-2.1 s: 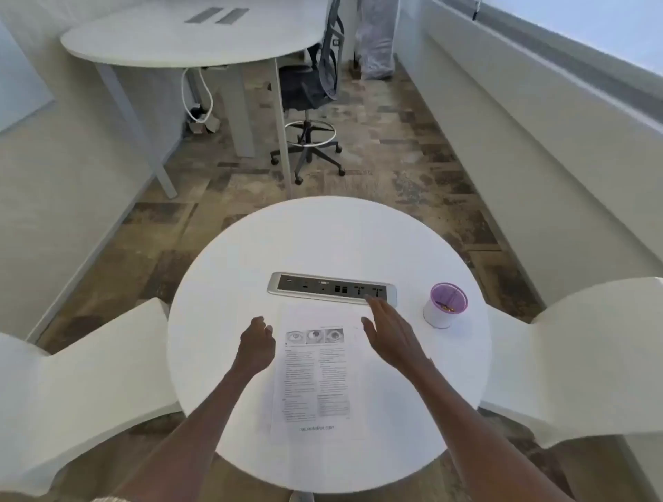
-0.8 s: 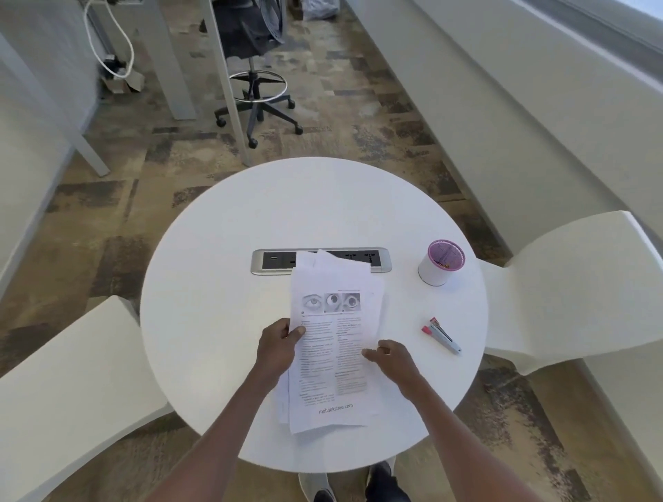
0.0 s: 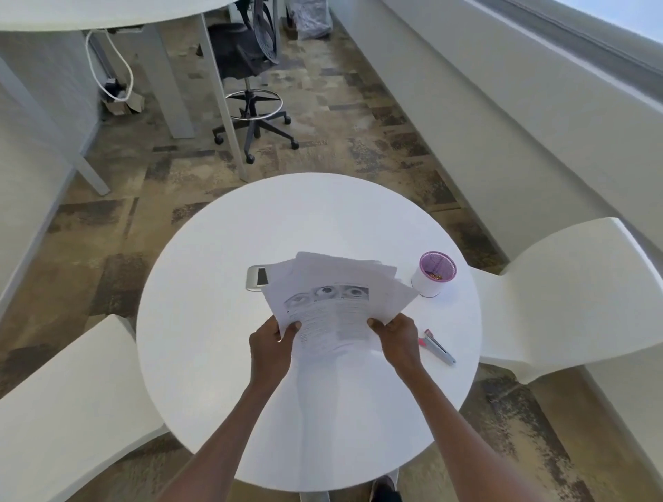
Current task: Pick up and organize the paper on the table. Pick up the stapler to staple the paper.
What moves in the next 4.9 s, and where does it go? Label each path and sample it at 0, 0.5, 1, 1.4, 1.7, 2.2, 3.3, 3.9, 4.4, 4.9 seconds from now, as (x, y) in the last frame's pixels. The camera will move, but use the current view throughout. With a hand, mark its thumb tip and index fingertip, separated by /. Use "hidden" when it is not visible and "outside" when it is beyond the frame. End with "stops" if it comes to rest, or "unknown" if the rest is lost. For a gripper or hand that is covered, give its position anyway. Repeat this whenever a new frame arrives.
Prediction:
stack of printed white papers: (334, 314) (331, 291) (333, 280) (316, 273) (322, 279) (340, 281) (344, 275) (336, 285) (325, 287) (327, 298)
small silver and pink stapler: (437, 348) (437, 348) (437, 348) (437, 348) (437, 348) (437, 348) (432, 343) (426, 333) (406, 309) (382, 295)
left hand: (296, 324)/(296, 332) (291, 288)/(293, 287) (297, 275)/(302, 278) (303, 280)/(310, 268) (313, 295)/(311, 278) (327, 283)/(332, 289) (343, 279)/(333, 281) (341, 281)/(328, 282) (328, 279)/(318, 276) (336, 283)/(322, 281)
right hand: (370, 322)/(370, 319) (368, 295)/(369, 293) (354, 289)/(371, 287) (320, 264)/(317, 275) (331, 278)/(334, 276) (340, 283)/(347, 282) (444, 356)/(448, 348) (427, 331)/(428, 332) (409, 288)/(395, 291) (379, 299)/(397, 313)

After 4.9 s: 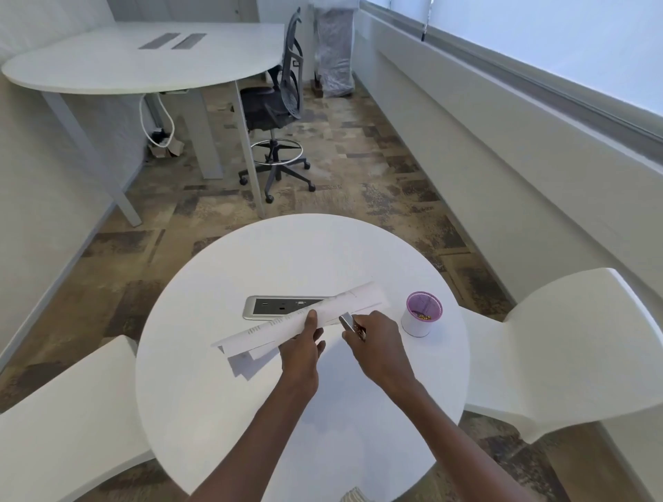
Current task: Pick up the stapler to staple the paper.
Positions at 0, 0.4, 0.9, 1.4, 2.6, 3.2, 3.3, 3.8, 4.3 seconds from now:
stack of printed white papers: (298, 325) (307, 316) (313, 303) (314, 298) (311, 310) (315, 299) (316, 299) (314, 295) (308, 308)
small silver and pink stapler: (352, 326) (350, 314) (353, 301) (351, 308) (346, 307) (356, 301) (356, 300) (357, 299) (339, 296)
left hand: (312, 313)/(302, 311) (325, 307)/(323, 303) (333, 297)/(336, 294) (323, 298)/(328, 297) (331, 300)/(337, 298) (334, 292)/(338, 288) (334, 290)/(339, 287) (332, 289)/(327, 284) (336, 292)/(340, 295)
right hand: (349, 330)/(363, 344) (346, 314)/(347, 316) (346, 300)/(349, 303) (343, 295)/(341, 297) (352, 314)/(337, 297) (360, 310)/(348, 291) (360, 310)/(347, 290) (359, 308)/(350, 288) (348, 306)/(341, 296)

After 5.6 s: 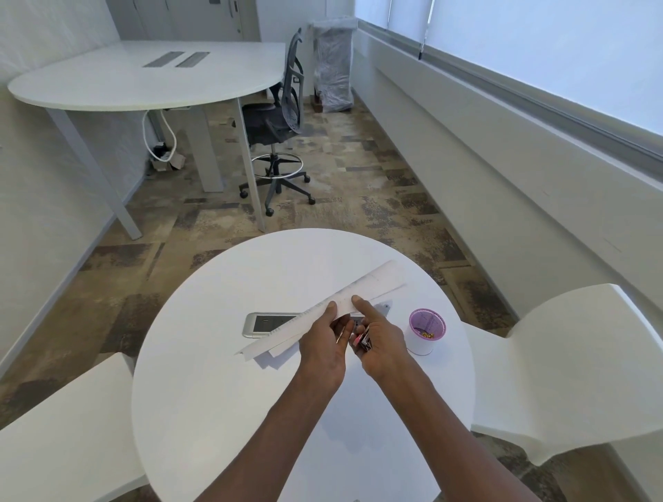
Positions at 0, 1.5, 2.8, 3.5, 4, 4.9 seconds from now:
stack of printed white papers: (321, 311) (347, 310) (349, 315) (343, 329) (340, 318) (327, 315)
small silver and pink stapler: (362, 337) (384, 308) (368, 296) (357, 291) (356, 285) (345, 291)
left hand: (336, 307)/(338, 305) (333, 284)/(333, 293) (343, 281)/(344, 271) (329, 272)/(337, 278) (327, 261)/(338, 271) (327, 267)/(335, 279)
right hand: (350, 299)/(357, 313) (385, 280)/(377, 283) (363, 297)/(360, 287) (358, 293)/(346, 284) (346, 288)/(345, 275) (339, 295)/(341, 282)

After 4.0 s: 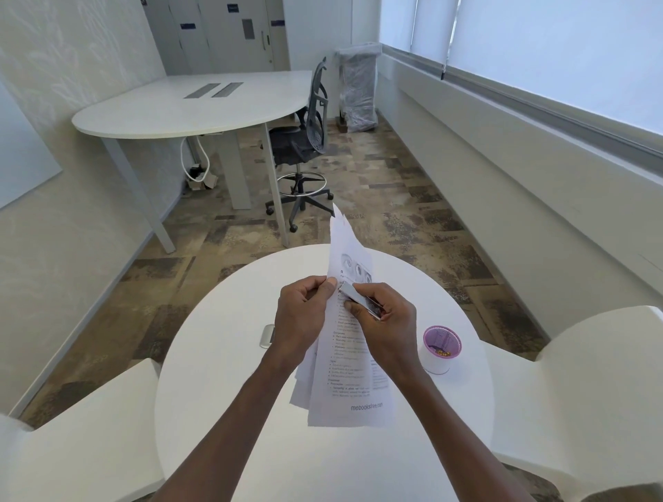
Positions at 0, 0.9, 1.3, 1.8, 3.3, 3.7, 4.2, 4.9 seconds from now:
stack of printed white papers: (343, 329) (332, 326) (327, 348) (334, 388) (348, 422) (352, 436) (356, 441) (363, 437)
small silver and pink stapler: (359, 298) (350, 304) (344, 319) (346, 361) (369, 427) (376, 426) (373, 416) (379, 412)
left hand: (332, 275)/(342, 284) (334, 280)/(341, 292) (330, 300)/(333, 309) (337, 346)/(333, 355) (356, 395)/(354, 406) (361, 405)/(359, 410) stops
right hand: (350, 301)/(349, 288) (345, 308)/(347, 295) (341, 321)/(337, 314) (338, 368)/(341, 360) (365, 415)/(364, 423) (375, 425)/(371, 427) (376, 414)/(372, 415) (380, 408)/(388, 420)

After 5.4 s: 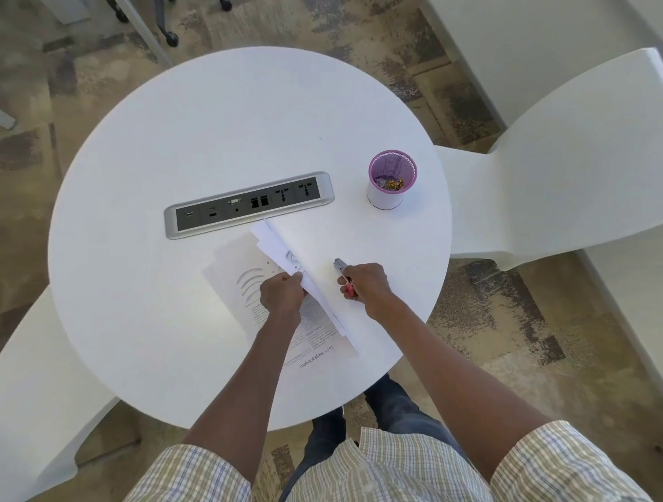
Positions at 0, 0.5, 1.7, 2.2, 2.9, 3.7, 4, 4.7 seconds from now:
small silver and pink stapler: (345, 277) (325, 280) (315, 285) (315, 284) (315, 283) (314, 281) (318, 283) (321, 291)
left hand: (300, 280)/(299, 288) (304, 281)/(305, 288) (300, 284)/(302, 293) (291, 283)/(292, 290) (290, 282)/(289, 286) (290, 279)/(286, 283) (294, 277)/(294, 283) (302, 276)/(304, 284)
right hand: (344, 273)/(340, 276) (327, 277)/(322, 279) (315, 281)/(313, 284) (313, 276)/(314, 290) (321, 288)/(320, 284) (321, 289)/(316, 283) (326, 290)/(322, 286) (320, 288)/(319, 297)

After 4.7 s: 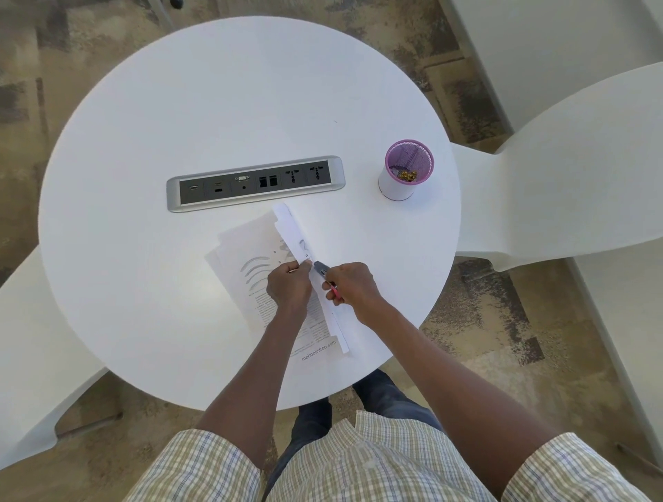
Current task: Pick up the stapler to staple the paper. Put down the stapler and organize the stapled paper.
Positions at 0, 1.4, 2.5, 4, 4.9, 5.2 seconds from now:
stack of printed white papers: (314, 292) (317, 291) (321, 296) (304, 289) (214, 290) (193, 284)
small silver and pink stapler: (327, 277) (331, 269) (343, 266) (328, 245) (381, 237) hidden
left hand: (308, 261)/(311, 269) (312, 256)/(312, 261) (319, 263)/(322, 271) (297, 260)/(298, 269) (202, 258)/(202, 257) (167, 256)/(175, 251)
right hand: (327, 274)/(326, 283) (341, 280)/(331, 272) (329, 271)/(338, 273) (331, 260)/(335, 257) (382, 251)/(392, 243) (349, 237)/(368, 227)

